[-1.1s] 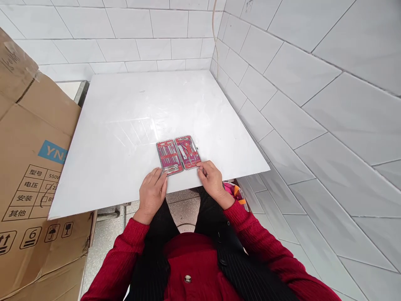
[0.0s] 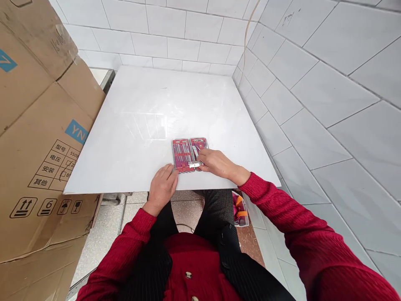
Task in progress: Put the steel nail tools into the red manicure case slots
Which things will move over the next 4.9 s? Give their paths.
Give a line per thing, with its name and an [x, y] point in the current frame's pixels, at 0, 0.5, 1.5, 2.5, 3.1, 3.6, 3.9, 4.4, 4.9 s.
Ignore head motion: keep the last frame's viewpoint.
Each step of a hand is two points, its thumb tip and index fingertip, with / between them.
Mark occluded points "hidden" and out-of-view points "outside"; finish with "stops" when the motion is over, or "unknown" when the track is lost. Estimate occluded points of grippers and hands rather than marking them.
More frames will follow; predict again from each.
large steel nail clipper: [195, 165] [151, 158] stops
thin steel nail pick: hidden hidden [177, 150] [176, 150] [176, 143] [148, 153] [154, 156] stops
right hand: [200, 167]/[200, 166] [154, 161]/[157, 159] [177, 147]/[180, 146] [176, 148]/[176, 150] [175, 136]/[176, 139] [149, 151]/[149, 151] [172, 141]/[175, 143] [178, 152]/[178, 154] [177, 152]/[177, 153]

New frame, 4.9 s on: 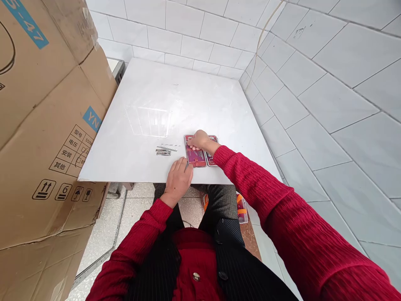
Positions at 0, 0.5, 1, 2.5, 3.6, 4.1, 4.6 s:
thin steel cuticle tool: [190, 145] [189, 142] [171, 139] [168, 145] [168, 145] [168, 145] hidden
slim steel manicure stick: hidden hidden hidden [192, 146] hidden [170, 144] [170, 144]
right hand: [189, 146]/[190, 147] [188, 139]/[190, 141] [174, 139]/[174, 140] [191, 143]/[190, 147] unknown

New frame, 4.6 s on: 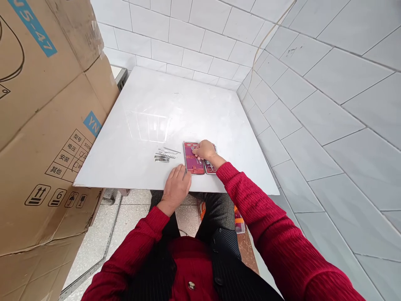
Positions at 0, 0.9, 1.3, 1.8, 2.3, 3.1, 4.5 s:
slim steel manicure stick: [195, 152] [170, 150] [170, 150] [170, 150] [170, 150] [170, 150] hidden
flat steel nail file: hidden [198, 153] [198, 152] [196, 152] [196, 152] [169, 149] [172, 147]
left hand: [189, 177]/[191, 173] [189, 178]/[190, 174] [189, 177]/[190, 173] [189, 178]/[191, 173] [189, 178]/[192, 173] [188, 178]/[191, 173] [201, 139]/[201, 144]
right hand: [194, 152]/[194, 156] [196, 145]/[197, 149] [199, 151]/[199, 152] [198, 150]/[198, 151] [196, 152]/[199, 153] [171, 146]/[171, 148] [215, 140]/[216, 145]

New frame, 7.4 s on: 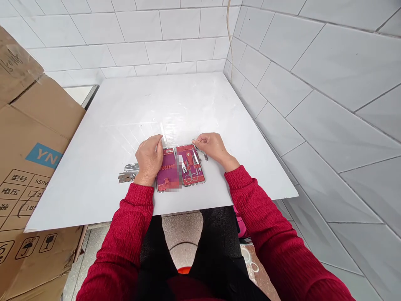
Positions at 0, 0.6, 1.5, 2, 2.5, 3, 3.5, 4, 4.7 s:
steel tweezers: [195, 156] [196, 154] [201, 143] [200, 148] [200, 154] stops
medium steel nail clipper: [183, 165] [183, 165] [183, 165] [183, 165] [186, 170] [208, 161] hidden hidden [210, 168]
left hand: [158, 141]/[162, 137] [165, 145]/[169, 142] [170, 152]/[175, 154] stops
right hand: [193, 141]/[200, 148] [192, 143]/[197, 147] [200, 136]/[201, 141] [191, 156]/[196, 162] [189, 177]/[194, 180] [211, 166]/[216, 169] [195, 158]/[196, 163] [190, 163]/[190, 164] [203, 147]/[204, 151]

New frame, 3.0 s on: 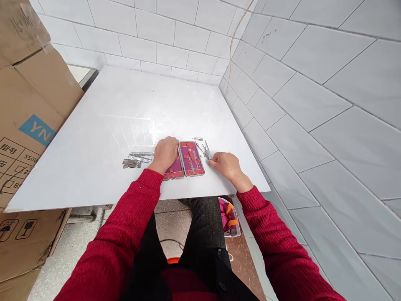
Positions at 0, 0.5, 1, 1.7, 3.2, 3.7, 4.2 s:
small steel scissors: [193, 162] [193, 162] [193, 162] [193, 162] [194, 164] [201, 172] [212, 153]
right hand: [211, 161]/[214, 165] [197, 153]/[198, 157] [192, 157]/[194, 158] [203, 145]/[204, 148] [202, 170]/[202, 172] [210, 175]/[211, 176] [214, 151]/[216, 154]

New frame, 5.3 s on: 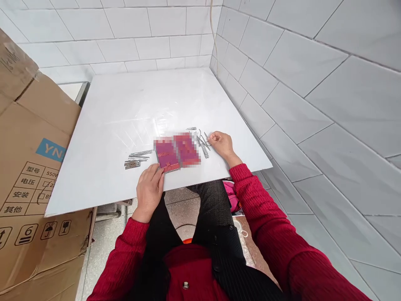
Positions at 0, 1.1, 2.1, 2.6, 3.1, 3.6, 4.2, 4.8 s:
right hand: [209, 138]/[210, 141] [170, 138]/[172, 142] [170, 141]/[172, 141] [169, 141]/[171, 142] [171, 137]/[174, 141] [168, 140]/[171, 143] stops

